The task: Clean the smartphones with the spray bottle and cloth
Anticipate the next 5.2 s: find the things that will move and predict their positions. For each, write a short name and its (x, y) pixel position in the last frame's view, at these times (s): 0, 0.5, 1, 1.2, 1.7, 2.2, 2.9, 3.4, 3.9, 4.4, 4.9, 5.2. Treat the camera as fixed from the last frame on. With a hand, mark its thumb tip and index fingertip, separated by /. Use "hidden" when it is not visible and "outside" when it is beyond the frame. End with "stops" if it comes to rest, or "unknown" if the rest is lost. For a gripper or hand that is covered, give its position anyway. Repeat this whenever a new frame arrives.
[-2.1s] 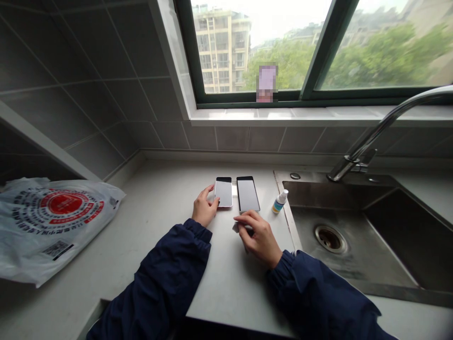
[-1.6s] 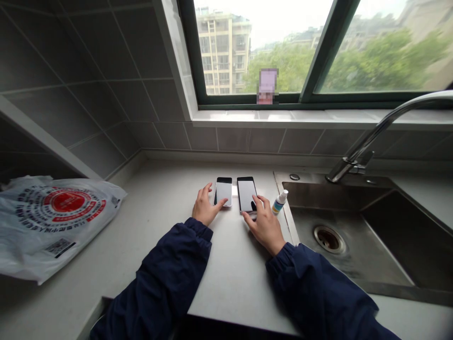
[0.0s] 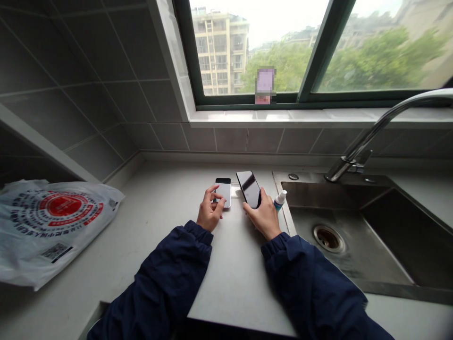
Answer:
large smartphone with black screen and white back: (249, 190) (227, 198) (222, 203) (223, 205) (221, 205) (226, 208) (229, 213) (222, 207) (222, 208) (221, 206) (225, 209) (228, 212)
light grey cleaning cloth: hidden hidden hidden (231, 237) (246, 215) (251, 217) (250, 215) (242, 207) (244, 212) (243, 208) (249, 204) (258, 197)
left hand: (225, 199)/(219, 186) (216, 194)/(233, 193) (222, 196)/(236, 199) (228, 200)/(229, 196) (228, 203)/(236, 208) (232, 209)/(242, 206) (234, 214)/(245, 208) (222, 204)/(239, 200) (221, 205)/(242, 202) (219, 202)/(239, 199) (222, 199)/(242, 204) (218, 196)/(243, 206)
right hand: (246, 203)/(262, 187) (226, 219)/(238, 194) (221, 226)/(234, 196) (222, 224)/(230, 198) (253, 199)/(251, 195) (259, 196)/(258, 192) (256, 196)/(255, 193) (245, 202)/(244, 195) (248, 198)/(237, 204) (247, 201)/(249, 197) (260, 199)/(255, 193) (267, 197)/(263, 189)

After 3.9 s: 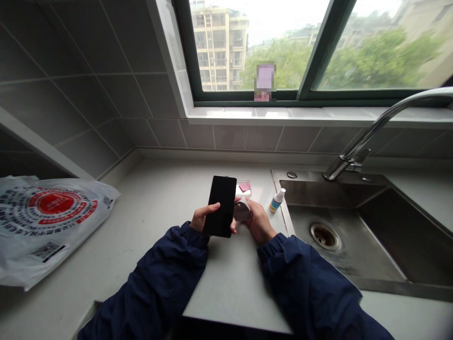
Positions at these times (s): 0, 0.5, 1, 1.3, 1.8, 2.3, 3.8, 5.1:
large smartphone with black screen and white back: (220, 206) (219, 204) (223, 207) (226, 210) (225, 207) (223, 205) (225, 213) (227, 216)
light grey cleaning cloth: (242, 211) (241, 206) (248, 202) (257, 196) (228, 211) (227, 205) (232, 197) hidden
left hand: (219, 203)/(240, 201) (217, 200)/(238, 197) (220, 197)/(240, 202) (216, 194)/(242, 205) (211, 191)/(238, 198) (207, 191)/(235, 197) (214, 197)/(237, 198) (219, 196)/(241, 194)
right hand: (246, 196)/(235, 202) (245, 200)/(247, 195) (259, 197)/(254, 191) (266, 195)/(262, 187) (228, 230)/(216, 219) (221, 230)/(212, 216) (220, 228)/(217, 204) unknown

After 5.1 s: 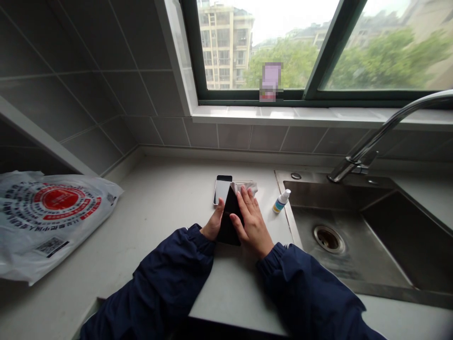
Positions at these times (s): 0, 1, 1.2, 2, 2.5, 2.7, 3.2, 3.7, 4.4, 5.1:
large smartphone with black screen and white back: (231, 215) (224, 203) (224, 203) (230, 217) (221, 201) (219, 201) (224, 203) (229, 219) (234, 225) (235, 226)
light grey cleaning cloth: hidden (229, 208) (227, 210) (235, 195) (221, 210) (219, 217) (219, 212) (242, 196) (237, 193) (238, 194)
left hand: (224, 195)/(245, 194) (205, 191)/(234, 194) (204, 191)/(232, 193) (216, 195)/(239, 192) (198, 191)/(232, 196) (195, 190)/(231, 197) (200, 192)/(233, 200) (222, 197)/(238, 193) (228, 206)/(251, 210) (228, 206)/(250, 210)

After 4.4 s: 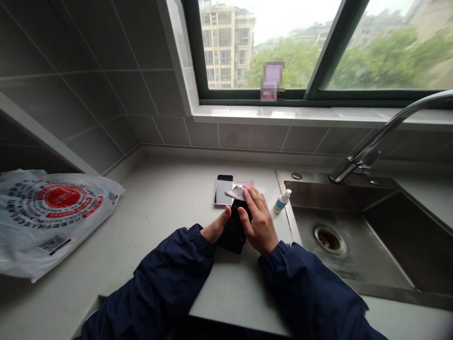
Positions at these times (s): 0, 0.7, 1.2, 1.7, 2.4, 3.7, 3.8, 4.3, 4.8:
large smartphone with black screen and white back: (234, 225) (235, 225) (235, 227) (235, 226) (232, 214) (226, 205) (226, 205) (219, 202) (215, 196)
light grey cleaning cloth: (237, 193) (238, 193) (235, 193) (238, 194) (243, 189) (241, 194) (241, 193) (227, 199) (221, 220)
left hand: (228, 205)/(252, 209) (229, 205)/(250, 210) (233, 205)/(249, 201) (230, 206)/(247, 207) (223, 197)/(246, 207) (214, 192)/(238, 194) (213, 191)/(239, 194) (210, 190)/(232, 192) (202, 188)/(228, 194)
right hand: (241, 210)/(243, 189) (247, 206)/(245, 189) (242, 211)/(239, 191) (247, 207)/(244, 189) (251, 201)/(248, 189) (238, 213)/(235, 196) (237, 214)/(235, 196) (231, 223)/(223, 206) (233, 222)/(224, 214)

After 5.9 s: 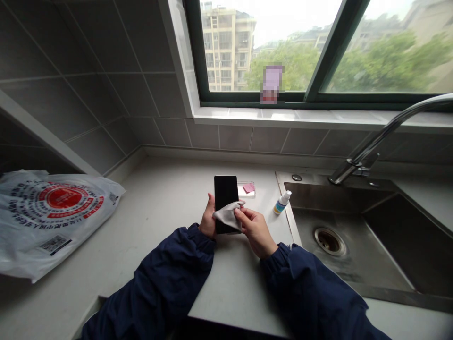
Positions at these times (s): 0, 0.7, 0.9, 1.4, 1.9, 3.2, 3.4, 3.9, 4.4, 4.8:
large smartphone with black screen and white back: (226, 202) (231, 211) (229, 215) (226, 225) (213, 212) (206, 201) (216, 202) (228, 219) (218, 202) (219, 202)
light grey cleaning cloth: (229, 215) (232, 211) (230, 214) (226, 220) (226, 229) (222, 233) (235, 217) (237, 194) (224, 213) (227, 211)
left hand: (212, 191)/(238, 196) (220, 194)/(246, 197) (215, 193)/(240, 195) (214, 190)/(234, 195) (188, 185)/(212, 186) (195, 186)/(210, 191) (211, 186)/(216, 191) (234, 201)/(235, 195) (216, 191)/(224, 194) (204, 189)/(229, 188)
right hand: (235, 210)/(232, 214) (239, 207)/(234, 210) (236, 209)/(232, 215) (232, 212)/(229, 219) (229, 217)/(226, 222) (227, 222)/(224, 222) (239, 210)/(237, 207) (241, 210)/(237, 198) (227, 234)/(217, 225) (224, 234)/(215, 223)

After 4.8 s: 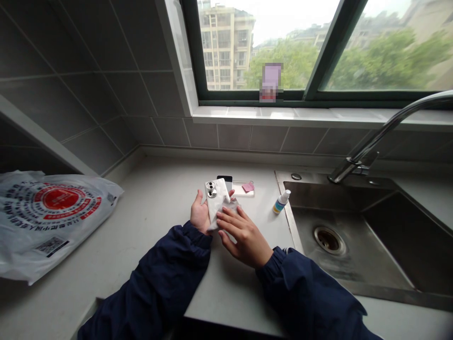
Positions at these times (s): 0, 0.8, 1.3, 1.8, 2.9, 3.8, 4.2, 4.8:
large smartphone with black screen and white back: (218, 202) (228, 224) (225, 210) (218, 205) (222, 208) (214, 200) (224, 210) (225, 211)
light grey cleaning cloth: (226, 211) (234, 193) (230, 200) (219, 213) (227, 202) (217, 211) (226, 203) (229, 197)
left hand: (202, 189)/(227, 188) (224, 197)/(239, 195) (212, 191)/(234, 188) (200, 189)/(227, 190) (204, 191)/(229, 189) (192, 190)/(220, 186) (201, 192)/(231, 189) (207, 194)/(235, 190)
right hand: (223, 234)/(213, 223) (225, 223)/(231, 196) (226, 225)/(222, 206) (215, 247)/(207, 232) (218, 236)/(214, 212) (213, 249)/(207, 225) (217, 237)/(213, 213) (217, 236)/(215, 211)

